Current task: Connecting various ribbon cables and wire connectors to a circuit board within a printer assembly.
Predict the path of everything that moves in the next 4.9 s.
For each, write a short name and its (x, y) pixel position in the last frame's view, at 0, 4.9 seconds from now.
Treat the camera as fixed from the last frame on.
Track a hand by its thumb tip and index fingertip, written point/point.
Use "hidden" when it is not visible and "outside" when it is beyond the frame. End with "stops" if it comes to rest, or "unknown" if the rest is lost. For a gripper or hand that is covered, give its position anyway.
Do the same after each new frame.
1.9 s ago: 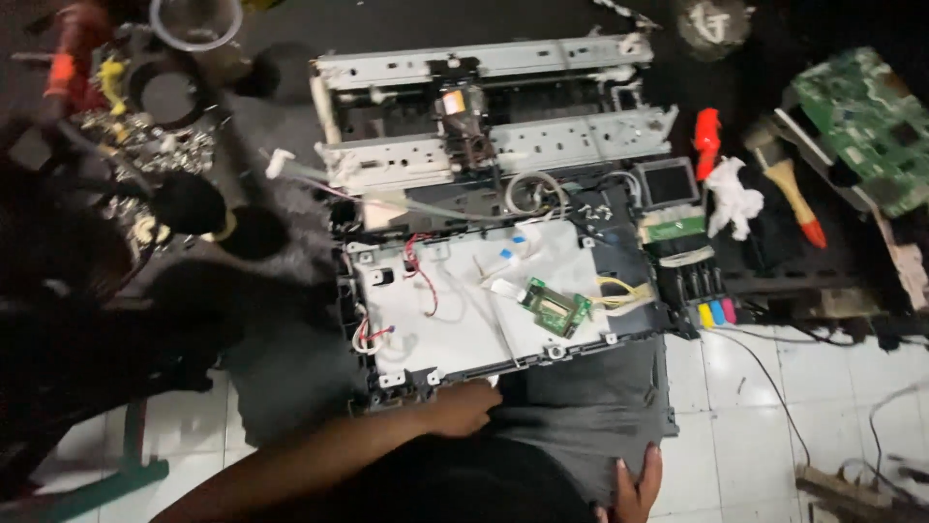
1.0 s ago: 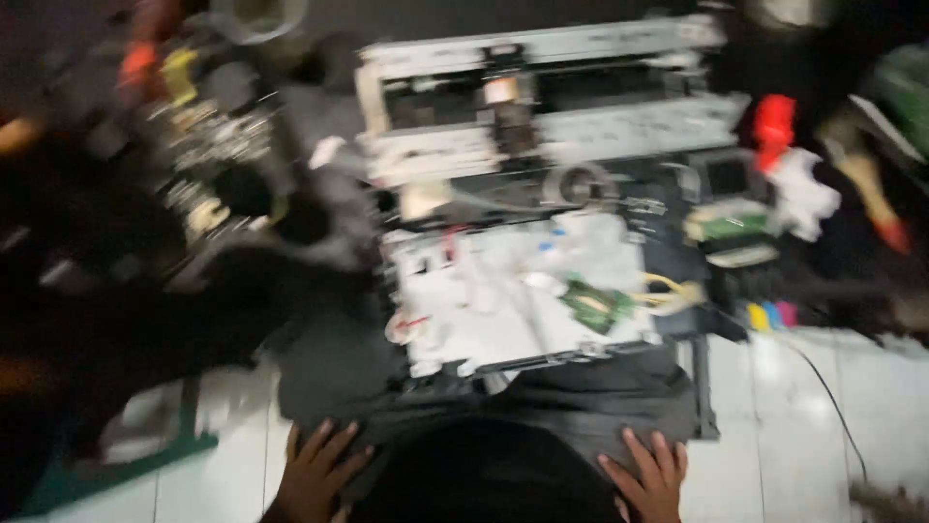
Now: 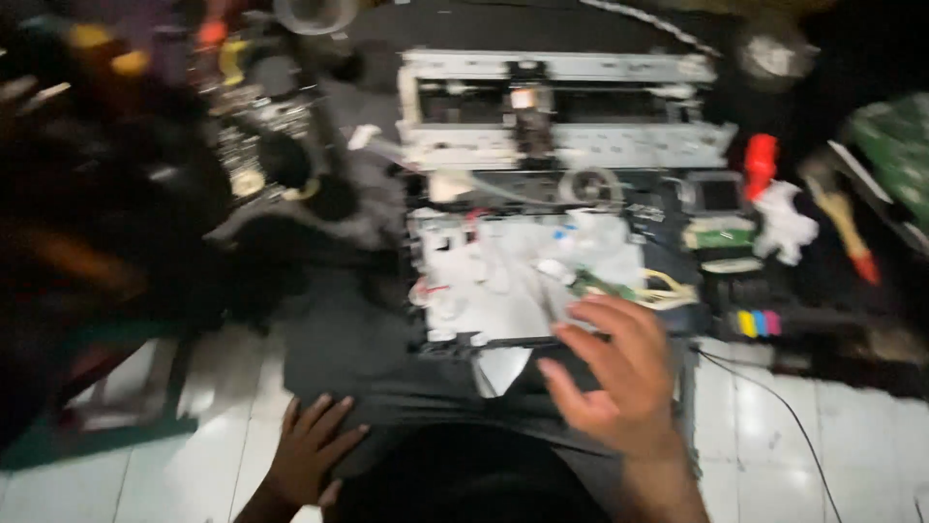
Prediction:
right hand: (544, 357)/(558, 332) (860, 325)/(859, 320)

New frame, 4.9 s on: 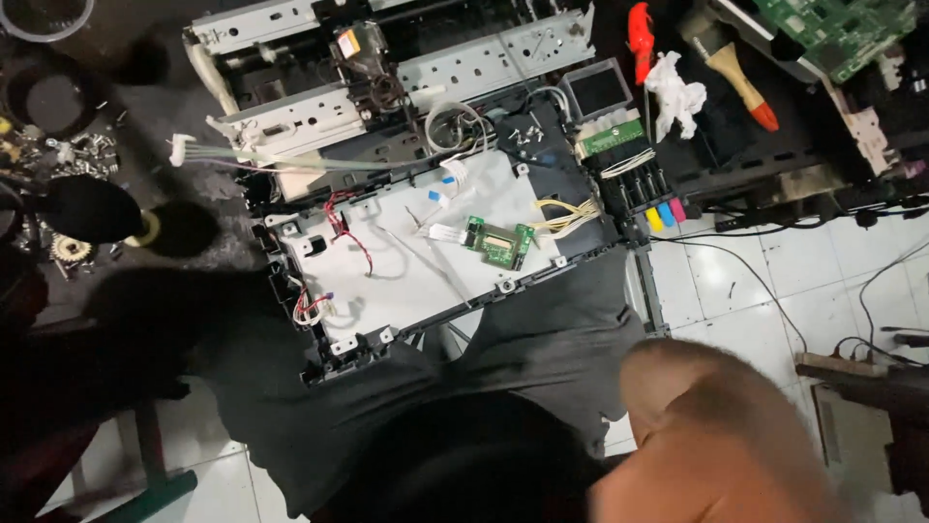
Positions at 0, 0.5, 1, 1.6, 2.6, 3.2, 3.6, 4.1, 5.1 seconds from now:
open printer chassis: (414, 163) (414, 163) (441, 176) (445, 205) (444, 224) (453, 209) (445, 212) stops
black print head carriage: (364, 61) (364, 61) (364, 61) (364, 61) (364, 61) (364, 61) (364, 61) (378, 173) (388, 147)
right hand: (705, 246)/(703, 240) (545, 359)/(551, 308) (558, 318)/(563, 299) (589, 314)/(593, 261) (622, 274)/(610, 264) (632, 223)/(631, 238) (725, 216)/(724, 216) (402, 193)/(405, 151) (450, 162)/(441, 167)

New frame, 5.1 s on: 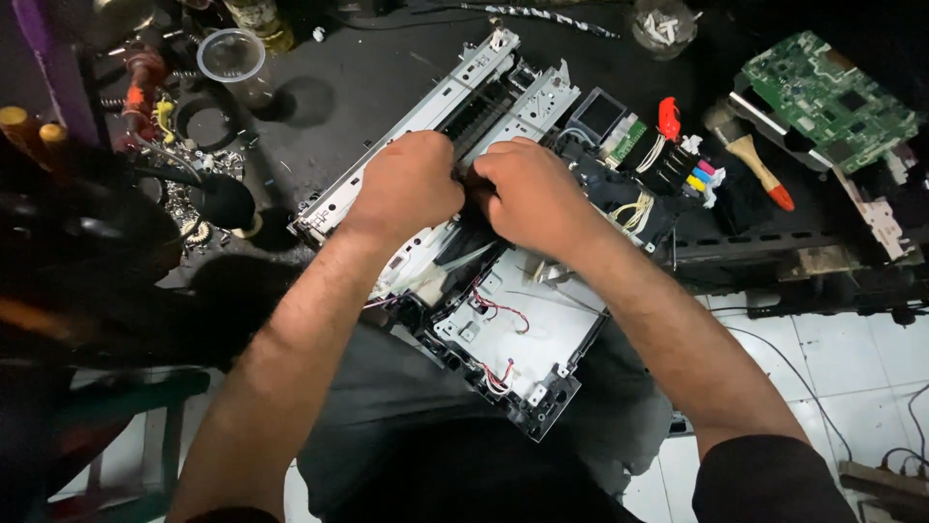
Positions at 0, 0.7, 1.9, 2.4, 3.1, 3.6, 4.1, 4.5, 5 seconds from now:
black print head carriage: (453, 174) (450, 179) (453, 179) (449, 176) (438, 180) (437, 177) (437, 182) (434, 186) (432, 192)
left hand: (440, 181)/(437, 187) (441, 195)/(434, 191) (452, 202)/(448, 192) (453, 204)/(441, 203) (445, 230)/(442, 211) (446, 222)/(442, 204) (423, 209)/(425, 195) (409, 220)/(419, 210) (423, 235)/(422, 199)
right hand: (497, 193)/(490, 196) (488, 192)/(469, 189) (474, 189)/(477, 194) (497, 174)/(487, 178) (495, 190)/(490, 195) (483, 193)/(476, 197) (474, 200)/(469, 203) (474, 203)/(465, 206) (468, 206)/(470, 206)

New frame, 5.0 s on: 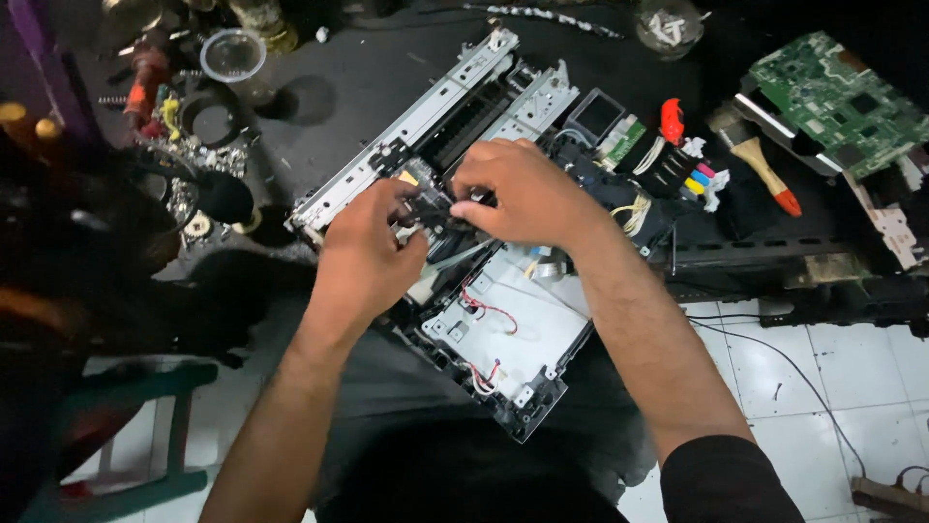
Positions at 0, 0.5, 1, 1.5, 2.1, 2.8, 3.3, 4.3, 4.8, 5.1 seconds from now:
black print head carriage: (421, 190) (414, 190) (408, 193) (402, 191) (388, 208) (368, 232) (360, 237) stops
thin dark cable bundle: hidden (389, 229) (381, 263) (362, 298) (350, 300) (362, 298) (373, 309) hidden hidden hidden
left hand: (413, 233)/(413, 198) (383, 232)/(389, 225) (381, 275)/(378, 260) (360, 319)/(358, 292) (334, 333)/(337, 304) (350, 328)/(314, 290) (376, 338)/(374, 332) (378, 327)/(365, 279) (383, 320)/(364, 271) (381, 322)/(363, 270)
right hand: (459, 206)/(461, 205) (461, 200)/(464, 203) (484, 168)/(478, 144) (384, 178)/(403, 136) (378, 174)/(379, 166) (359, 191)/(346, 183) (350, 195)/(337, 188) (343, 200)/(324, 190) (334, 208)/(323, 190) (336, 214)/(323, 190)

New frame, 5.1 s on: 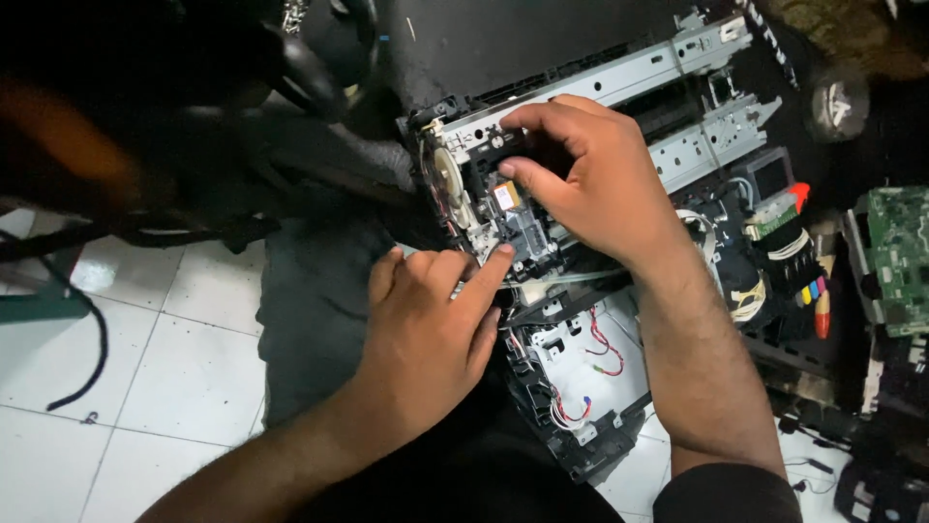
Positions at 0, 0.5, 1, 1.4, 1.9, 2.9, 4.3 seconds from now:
left hand: (492, 314)/(508, 253) (508, 316)/(506, 253) (505, 305)/(506, 251) (504, 298)/(506, 253) (491, 294)/(500, 249) (492, 329)/(499, 260) (482, 290)/(499, 247)
right hand: (504, 165)/(506, 128) (512, 159)/(506, 124) (514, 162)/(505, 114) (497, 175)/(503, 117) (499, 186)/(499, 125) (520, 160)/(503, 126) (538, 183)/(533, 177)

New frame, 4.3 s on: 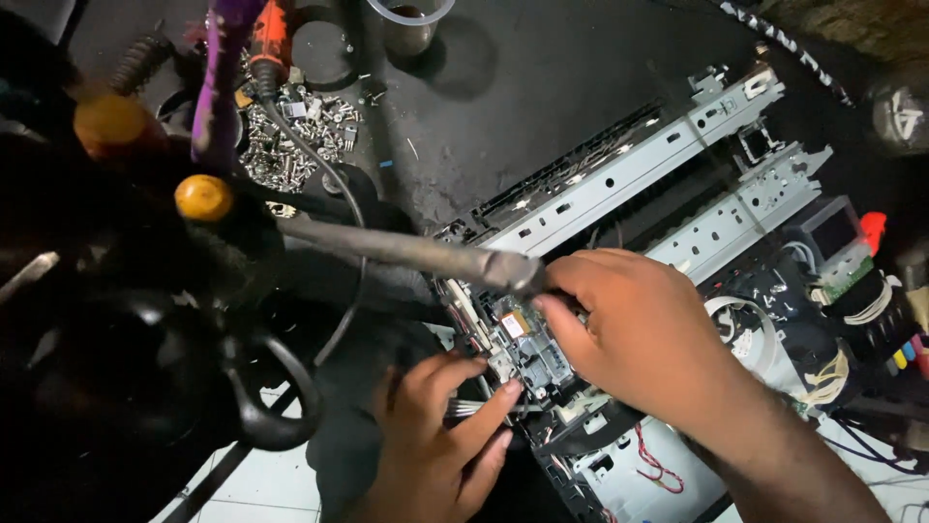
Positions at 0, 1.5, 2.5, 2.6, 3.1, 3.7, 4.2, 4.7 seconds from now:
black print head carriage: (530, 338) (529, 335) (548, 320) (549, 317) (543, 327) (530, 330) (527, 326) (546, 315)
left hand: (502, 434)/(513, 386) (509, 271)/(496, 261) (531, 260)/(521, 239) (535, 258)/(521, 239) (515, 240)/(510, 246) (465, 248)/(507, 254) (434, 341)/(405, 269) (473, 367)/(471, 350)
right hand: (550, 304)/(545, 293) (624, 372)/(605, 411) (616, 365)/(632, 399) (625, 364)/(632, 392) (595, 377)/(619, 399) (599, 383)/(598, 403) (574, 393)/(588, 396) (613, 381)/(608, 394)

